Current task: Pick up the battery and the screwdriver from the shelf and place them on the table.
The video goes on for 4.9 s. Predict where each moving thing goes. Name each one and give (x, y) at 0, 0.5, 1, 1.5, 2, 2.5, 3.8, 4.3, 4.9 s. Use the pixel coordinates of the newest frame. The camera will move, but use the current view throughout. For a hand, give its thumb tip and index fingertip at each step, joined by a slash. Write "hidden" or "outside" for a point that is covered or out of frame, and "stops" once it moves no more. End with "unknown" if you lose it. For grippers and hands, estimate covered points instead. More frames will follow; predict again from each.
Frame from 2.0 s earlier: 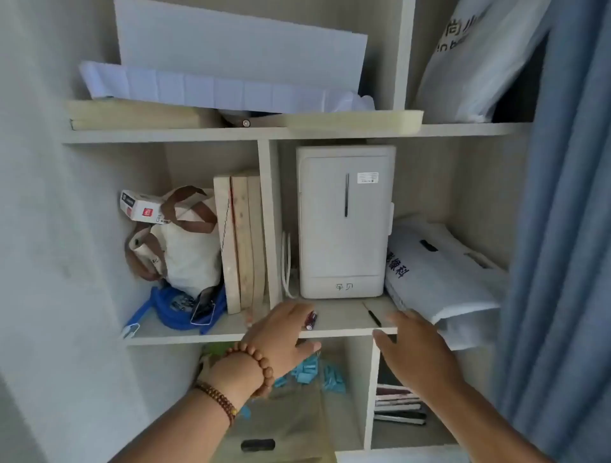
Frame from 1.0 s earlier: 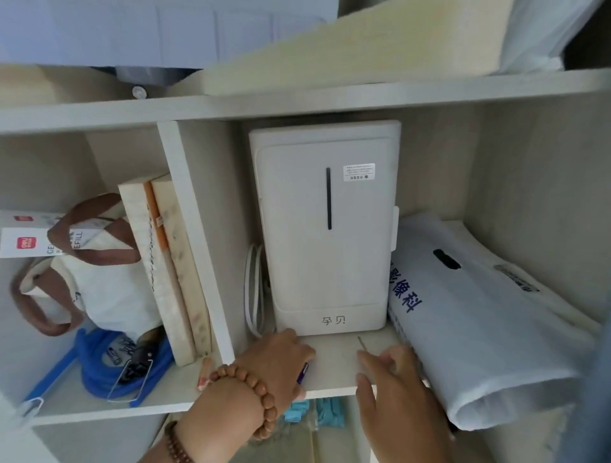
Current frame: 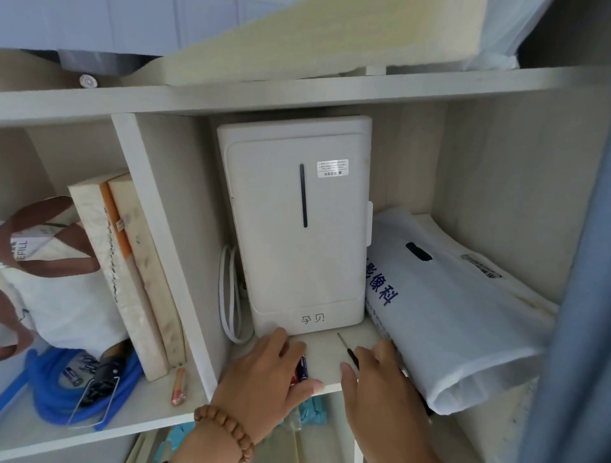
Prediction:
bunch of red and blue batteries: (300, 370) (301, 375) outside outside hidden hidden hidden outside outside
small black-handled screwdriver: (350, 354) (339, 361) (264, 409) outside hidden hidden outside outside outside
left hand: (325, 378)/(298, 358) (326, 384)/(292, 368) outside/(211, 452) outside unknown
right hand: (346, 370)/(359, 379) (343, 369)/(355, 385) (263, 428)/(266, 404) outside unknown

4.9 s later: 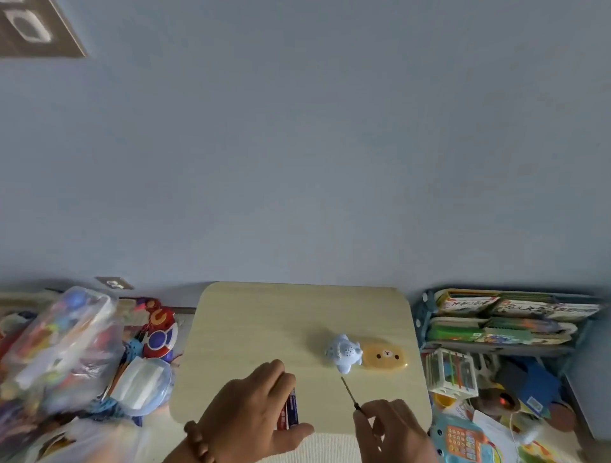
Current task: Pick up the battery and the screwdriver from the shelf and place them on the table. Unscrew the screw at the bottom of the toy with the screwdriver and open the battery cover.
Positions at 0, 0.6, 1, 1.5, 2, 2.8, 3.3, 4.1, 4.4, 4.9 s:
bunch of red and blue batteries: (288, 410) (274, 386) (273, 386) (272, 393) (267, 401) stops
small black-handled screwdriver: (357, 406) (312, 397) (311, 401) (308, 395) (311, 403) (308, 408) (308, 408) (322, 406) (328, 383) (313, 368)
light blue airplane toy: (344, 353) (344, 353) (344, 353) (344, 353) (344, 353) (344, 353) (312, 353) (304, 361) stops
left hand: (306, 441)/(280, 404) (286, 392)/(271, 376) (284, 389)/(272, 373) (280, 397)/(279, 377) (277, 400)/(272, 387) (287, 395)/(281, 375) (308, 388)/(307, 351) (300, 401)/(309, 366) (302, 400)/(309, 366) (301, 393)/(306, 355)
right hand: (349, 428)/(352, 437) (308, 406)/(311, 411) (310, 404)/(316, 411) (302, 401)/(312, 406) (307, 409)/(310, 409) (335, 382)/(340, 342) (301, 388)/(298, 355) (324, 402)/(328, 408) (332, 385)/(324, 389) (315, 369)/(314, 375)

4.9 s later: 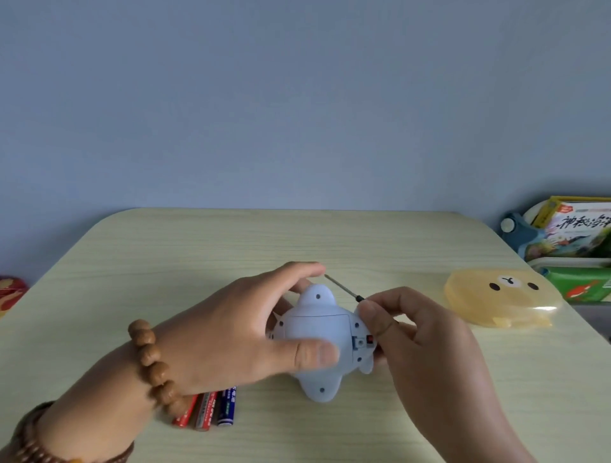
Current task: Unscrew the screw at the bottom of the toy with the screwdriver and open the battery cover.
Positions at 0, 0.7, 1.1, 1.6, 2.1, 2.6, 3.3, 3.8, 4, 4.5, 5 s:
small black-handled screwdriver: (358, 298) (404, 303) (392, 313) (377, 317) (373, 318) (370, 317) (375, 322) (384, 324) stops
light blue airplane toy: (321, 341) (314, 361) (321, 361) (323, 360) (326, 367) (326, 366) (328, 367) (330, 369) stops
light blue battery cover: (316, 333) (311, 350) (313, 352) (314, 353) (317, 360) (315, 359) (321, 359) (319, 362) stops
left hand: (341, 356)/(337, 263) (333, 412)/(338, 318) (337, 408)/(340, 312) (342, 408)/(341, 312) (346, 422)/(343, 315) (344, 414)/(342, 314) (332, 398)/(339, 339) (348, 415)/(350, 318) (361, 391)/(355, 302) (328, 398)/(348, 332) (348, 424)/(352, 320)
right hand: (363, 304)/(362, 321) (440, 307)/(397, 291) (407, 297)/(389, 315) (380, 300)/(367, 291) (360, 303)/(367, 256) (384, 296)/(368, 252) (360, 322)/(366, 263) (378, 307)/(388, 270) (406, 311)/(385, 258) (384, 323)/(388, 253) (381, 326)/(378, 264)

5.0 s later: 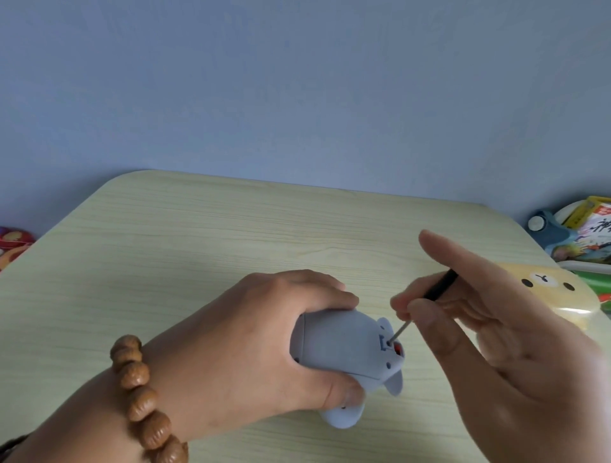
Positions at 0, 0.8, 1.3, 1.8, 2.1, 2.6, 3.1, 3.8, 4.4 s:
small black-handled screwdriver: (424, 304) (453, 346) hidden hidden hidden (498, 382) hidden hidden hidden
light blue airplane toy: (345, 352) (354, 360) (357, 362) (353, 360) (353, 361) (352, 362) (389, 348) (412, 342) (410, 338)
light blue battery cover: (342, 343) (350, 349) (352, 350) (347, 348) (347, 349) (345, 352) (381, 347) hidden hidden
left hand: (372, 408)/(380, 300) (369, 401)/(381, 295) (384, 413)/(393, 295) (378, 421)/(390, 300) (377, 423)/(389, 299) (382, 433)/(386, 295) (472, 374)/(395, 314) (432, 321)/(397, 303) (429, 310)/(397, 300)
right hand: (418, 308)/(423, 240) (415, 366)/(425, 378) (447, 340)/(458, 352) (451, 332)/(460, 349) (452, 333)/(464, 350) (403, 432)/(393, 293) (379, 444)/(363, 344) (390, 395)/(366, 351) (377, 403)/(384, 367)

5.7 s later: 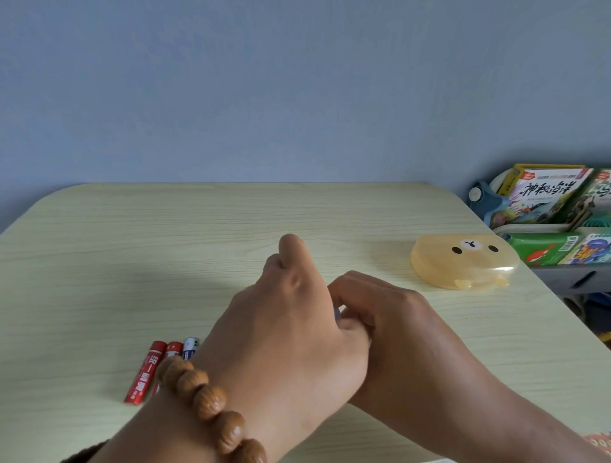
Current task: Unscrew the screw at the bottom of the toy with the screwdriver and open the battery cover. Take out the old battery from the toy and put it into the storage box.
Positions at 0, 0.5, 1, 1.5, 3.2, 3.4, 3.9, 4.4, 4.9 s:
light blue airplane toy: (338, 313) (321, 336) (311, 346) (291, 342) (286, 339) stops
light blue battery cover: hidden (301, 322) (270, 317) (43, 254) (49, 366) stops
translucent yellow bear-face box: (464, 262) (464, 262) (464, 262) (464, 262) (464, 262) (464, 262) (360, 215) (253, 224) (249, 229)
left hand: (350, 286)/(318, 268) (326, 332)/(316, 311) (333, 347)/(293, 307) (140, 255)/(90, 245) unknown

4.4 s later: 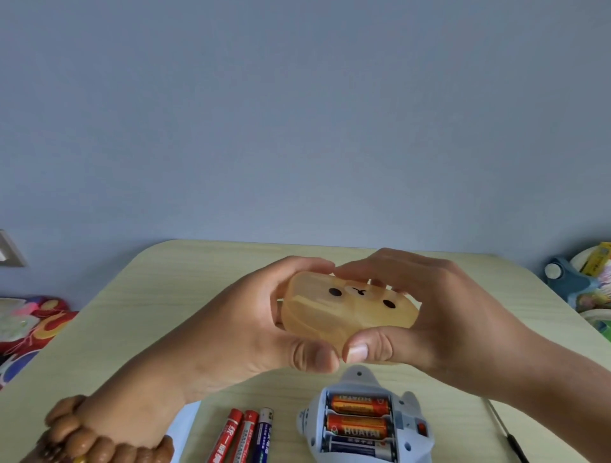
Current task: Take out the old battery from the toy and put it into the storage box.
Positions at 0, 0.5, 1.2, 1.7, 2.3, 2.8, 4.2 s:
light blue airplane toy: (364, 426) (364, 426) (364, 426) (364, 426) (364, 426) (364, 426) (397, 451)
translucent yellow bear-face box: (348, 310) (342, 313) (322, 294) (338, 285) (342, 327) (352, 330) (352, 330)
orange AA battery: (360, 405) (360, 405) (360, 405) (360, 405) (360, 405) (360, 405) (375, 407)
left hand: (335, 368)/(339, 272) (334, 377)/(331, 264) (323, 345)/(274, 252) (333, 340)/(301, 306) (312, 371)/(313, 358) (314, 383)/(322, 355) (411, 403)/(384, 377)
right hand: (349, 362)/(331, 281) (332, 338)/(323, 280) (368, 280)/(340, 232) (384, 240)/(368, 233) (372, 280)/(368, 289) (371, 286)/(375, 286) outside/(374, 411)

